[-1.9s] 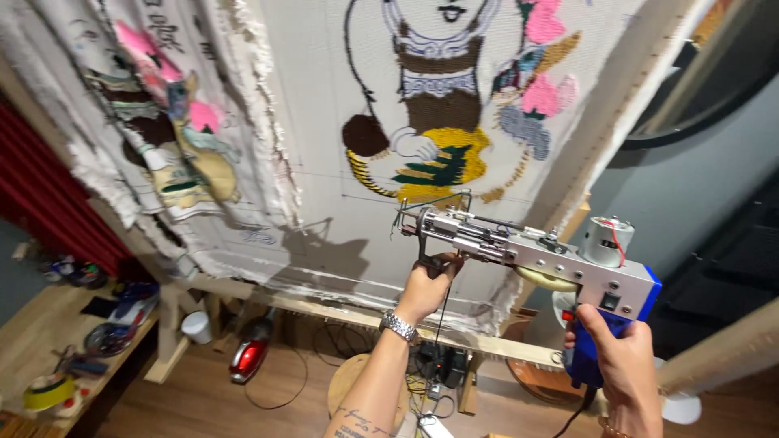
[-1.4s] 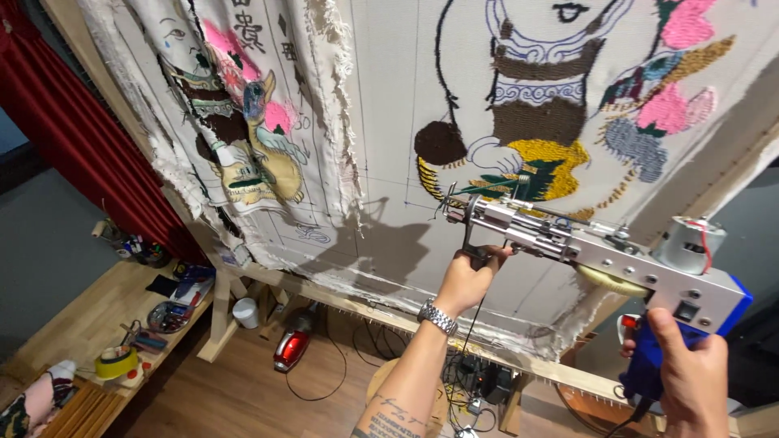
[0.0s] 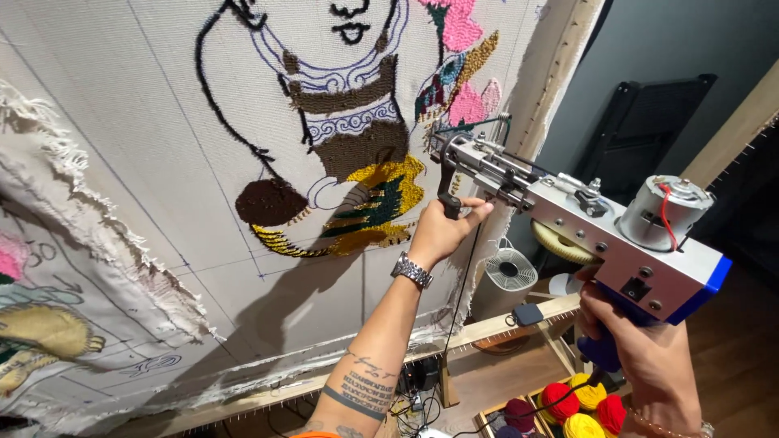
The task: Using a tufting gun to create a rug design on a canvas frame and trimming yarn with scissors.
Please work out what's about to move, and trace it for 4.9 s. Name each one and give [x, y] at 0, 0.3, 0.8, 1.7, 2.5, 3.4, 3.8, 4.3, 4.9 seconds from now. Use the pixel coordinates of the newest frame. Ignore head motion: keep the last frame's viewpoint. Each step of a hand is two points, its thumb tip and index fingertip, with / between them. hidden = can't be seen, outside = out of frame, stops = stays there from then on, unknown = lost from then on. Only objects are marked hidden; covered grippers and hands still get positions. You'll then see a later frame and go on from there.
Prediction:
silver and blue tufting gun: [588, 229] [585, 223] [570, 215] [569, 224] [555, 219] [501, 210] [500, 195] [514, 199] [588, 233]
left hand: [489, 207]/[488, 211] [487, 199]/[482, 199] [477, 193]/[475, 194] [474, 202]/[471, 202] [468, 201]/[465, 200] [444, 176]/[438, 176] [445, 163]/[442, 164] [450, 166]/[442, 167] [488, 208]/[491, 212]
right hand: [584, 293]/[589, 273] [577, 285]/[581, 270] [559, 274]/[557, 260] [558, 282]/[563, 268] [550, 279]/[549, 266] [483, 254]/[485, 249] [485, 241]/[485, 244] [494, 244]/[502, 240] [573, 290]/[579, 292]

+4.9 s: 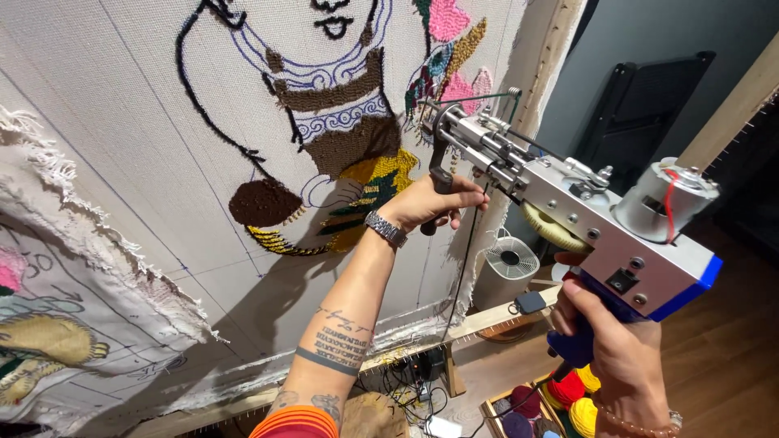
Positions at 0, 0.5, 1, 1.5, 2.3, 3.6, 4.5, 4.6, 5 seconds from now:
silver and blue tufting gun: [582, 219] [567, 216] [551, 203] [512, 184] [502, 174] [618, 202] [576, 210] stops
left hand: [481, 198]/[485, 201] [479, 211]/[478, 220] [474, 206]/[471, 205] [462, 185]/[460, 172] [453, 166]/[448, 156] [418, 121]/[406, 116] [471, 191]/[472, 176] [481, 200]/[483, 187] [486, 208]/[467, 217]
right hand: [567, 278]/[574, 279] [560, 281]/[565, 277] [546, 266]/[555, 256] [505, 245]/[512, 267] [495, 227]/[496, 220] [606, 267]/[617, 250] [575, 274]/[580, 262] [571, 272]/[577, 264] [570, 271]/[574, 257]

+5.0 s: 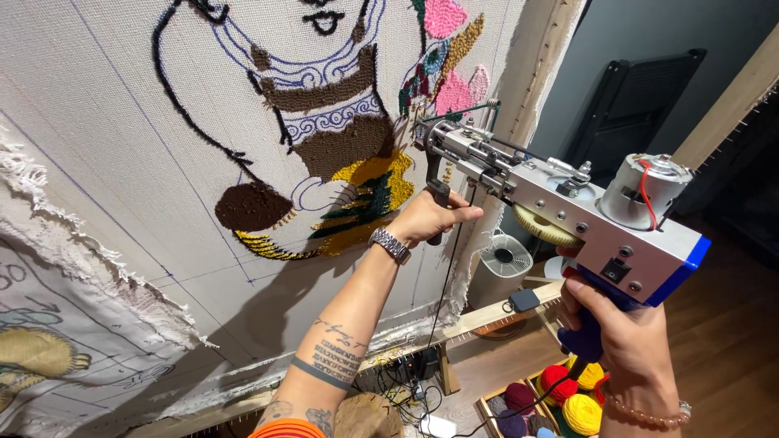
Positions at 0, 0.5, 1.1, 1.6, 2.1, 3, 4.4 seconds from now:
silver and blue tufting gun: [572, 214] [563, 203] [517, 187] [494, 187] [498, 179] [502, 176] [594, 211]
left hand: [483, 213]/[463, 222] [476, 213]/[456, 218] [460, 181]/[457, 175] [445, 170]/[438, 165] [443, 164]/[441, 160] [445, 157]/[442, 157] [488, 204]/[490, 211]
right hand: [572, 281]/[575, 266] [559, 270]/[558, 246] [513, 251]/[519, 261] [485, 237]/[482, 238] [481, 233]/[489, 236] [486, 227]/[497, 231] [585, 284]/[588, 264]

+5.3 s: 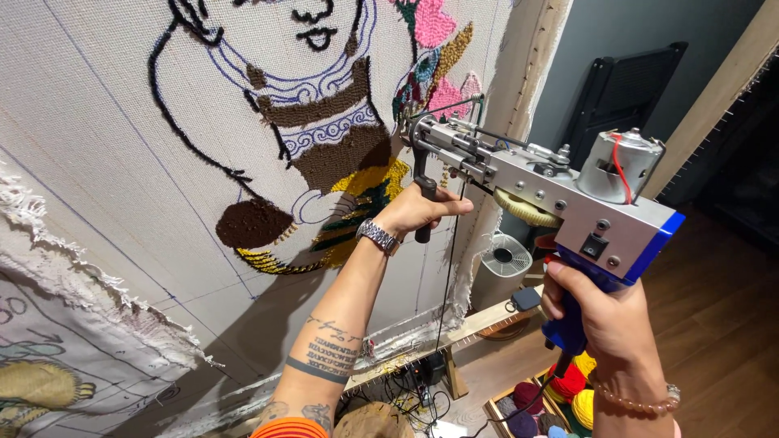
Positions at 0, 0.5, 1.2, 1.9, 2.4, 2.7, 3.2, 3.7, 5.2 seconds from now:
silver and blue tufting gun: [554, 195] [498, 185] [510, 174] [601, 184] [598, 199] [569, 191] [515, 187] [498, 189] [591, 198]
left hand: [471, 206]/[461, 212] [449, 177]/[442, 171] [445, 161]/[449, 155] [484, 187]/[491, 189] [490, 207]/[488, 210] [477, 207]/[473, 211] [458, 187]/[462, 186] [445, 176]/[450, 169] [487, 195]/[500, 191]
right hand: [548, 262]/[559, 265] [490, 242]/[486, 243] [499, 230]/[504, 231] [595, 262]/[581, 236] [595, 274]/[596, 244] [565, 268]/[557, 243] [509, 261]/[518, 250] [481, 244]/[488, 243] [585, 276]/[598, 268]

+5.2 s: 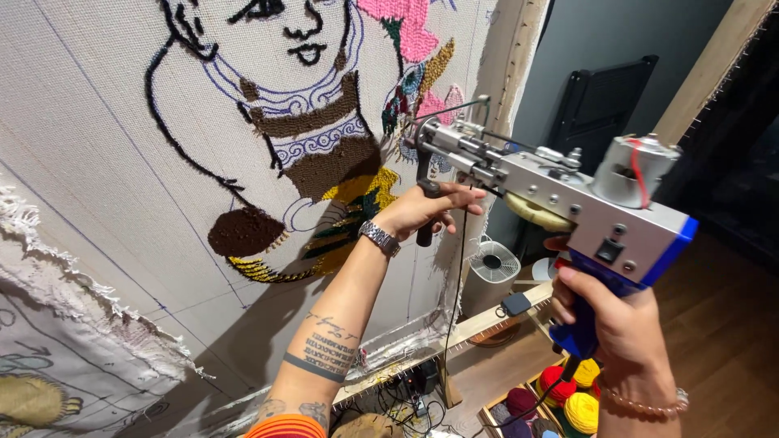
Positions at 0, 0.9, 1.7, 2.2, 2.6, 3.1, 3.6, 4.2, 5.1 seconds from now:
silver and blue tufting gun: [565, 198] [503, 177] [510, 177] [585, 205] [561, 204] [538, 192] [488, 187] [487, 181] [496, 175]
left hand: [469, 197]/[483, 194] [447, 173]/[445, 173] [448, 173]/[447, 169] [478, 195]/[486, 199] [472, 205]/[480, 203] [461, 195]/[469, 192] [439, 174]/[433, 176] [434, 166]/[431, 166] [438, 158]/[439, 153]
right hand: [561, 270]/[573, 263] [498, 240]/[502, 247] [499, 235]/[499, 247] [575, 274]/[570, 263] [557, 274]/[550, 249] [533, 255]/[540, 260] [484, 242]/[483, 233] [482, 232]/[481, 233] [493, 229]/[495, 210]

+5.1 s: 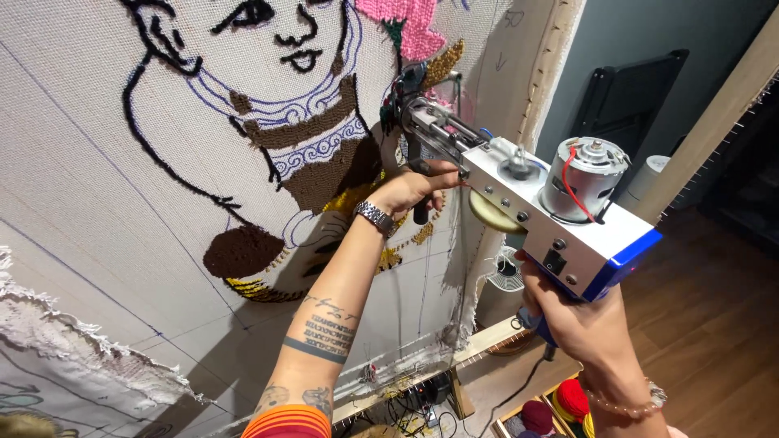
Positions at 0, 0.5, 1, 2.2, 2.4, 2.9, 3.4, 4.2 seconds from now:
silver and blue tufting gun: [526, 203] [575, 200] [646, 236] outside outside [761, 45] [681, 78] [560, 151]
left hand: [457, 179]/[457, 171] [468, 196]/[485, 189] [521, 222]/[508, 200] [697, 204]/[670, 206] [719, 127]/[686, 147] [766, 19]/[714, 47] [722, 47]/[670, 72] [545, 134]/[562, 145]
right hand: [527, 275]/[528, 250] [573, 277]/[582, 260] [641, 314]/[622, 279] outside/[742, 267] outside/[737, 203] outside/[712, 118] [689, 130]/[635, 144] [573, 173]/[585, 199]

